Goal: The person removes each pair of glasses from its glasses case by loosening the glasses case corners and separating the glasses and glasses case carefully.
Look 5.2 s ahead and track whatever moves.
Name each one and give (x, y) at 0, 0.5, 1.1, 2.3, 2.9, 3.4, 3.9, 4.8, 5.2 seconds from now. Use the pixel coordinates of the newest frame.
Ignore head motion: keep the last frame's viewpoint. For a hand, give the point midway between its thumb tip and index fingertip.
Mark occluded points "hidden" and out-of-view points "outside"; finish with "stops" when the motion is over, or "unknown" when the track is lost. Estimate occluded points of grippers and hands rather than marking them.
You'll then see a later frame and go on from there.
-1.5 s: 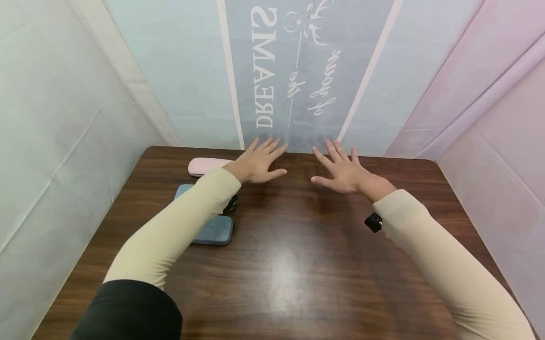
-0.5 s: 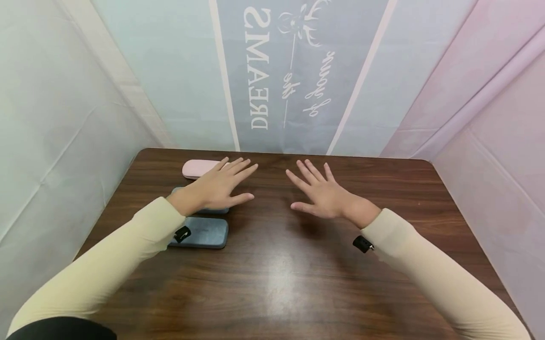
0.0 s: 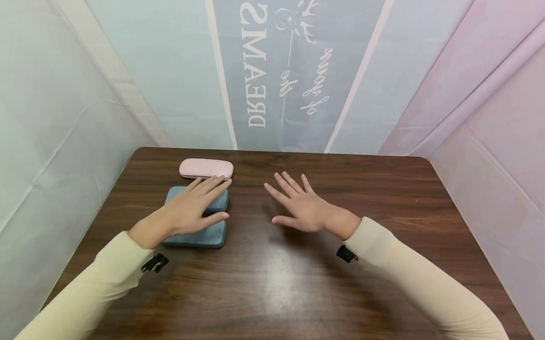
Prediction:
blue glasses case: (191, 235) (191, 235) (191, 235) (190, 232) (190, 233) (190, 233) (189, 233) (202, 236) (214, 233)
left hand: (231, 199) (204, 213) (178, 222) (177, 234) (177, 234) (177, 234) (177, 235) (189, 237) (200, 235)
right hand: (272, 203) (255, 218) (232, 231) (215, 237) (216, 234) (216, 234) (217, 234) (230, 238) (241, 233)

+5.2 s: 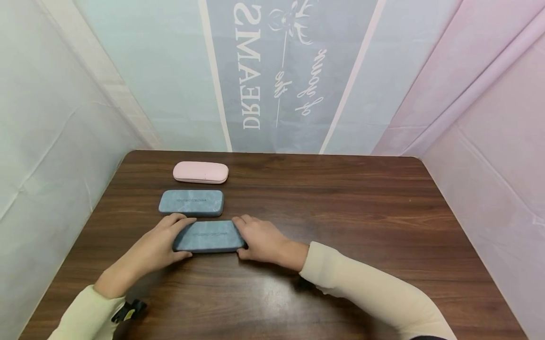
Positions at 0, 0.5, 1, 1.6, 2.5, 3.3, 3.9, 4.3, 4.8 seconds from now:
blue glasses case: (209, 236) (228, 231) (242, 230) (259, 226) (281, 220) (293, 215) stops
left hand: (195, 238) (213, 233) (227, 232) (245, 229) (269, 222) (282, 216) stops
right hand: (237, 236) (254, 229) (267, 229) (284, 226) (306, 220) (318, 215) (319, 215) (319, 214) (311, 215)

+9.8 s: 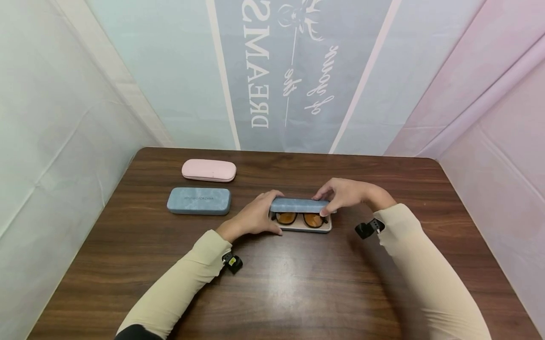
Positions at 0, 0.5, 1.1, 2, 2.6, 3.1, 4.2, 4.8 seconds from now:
right hand: (321, 208) (322, 201) (321, 201) (322, 200) (323, 201) (323, 200) (320, 197) (315, 197)

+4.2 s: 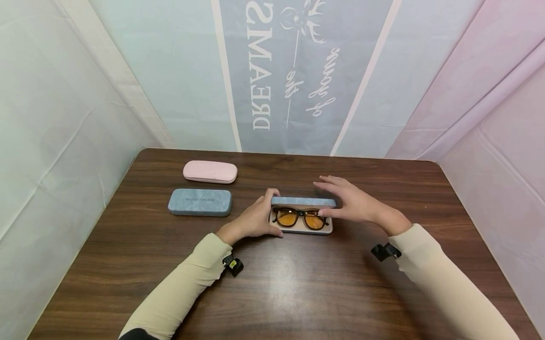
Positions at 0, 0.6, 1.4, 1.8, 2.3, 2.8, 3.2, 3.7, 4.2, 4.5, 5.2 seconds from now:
right hand: (321, 198) (317, 198) (311, 208) (308, 216) (304, 227) (299, 239) (296, 246) (296, 239) (301, 226) (302, 222) (303, 219)

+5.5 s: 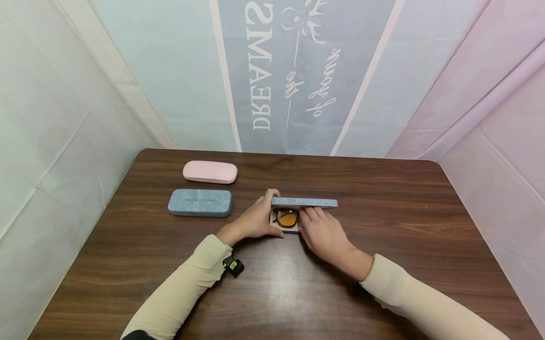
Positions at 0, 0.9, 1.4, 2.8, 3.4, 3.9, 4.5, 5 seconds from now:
black-framed glasses with amber lenses: (301, 218) (301, 220) (301, 221) (302, 222) (303, 225) (306, 226) (309, 239) (319, 252)
right hand: (305, 220) (306, 223) (305, 223) (307, 225) (307, 227) (310, 228) (317, 240) (327, 252)

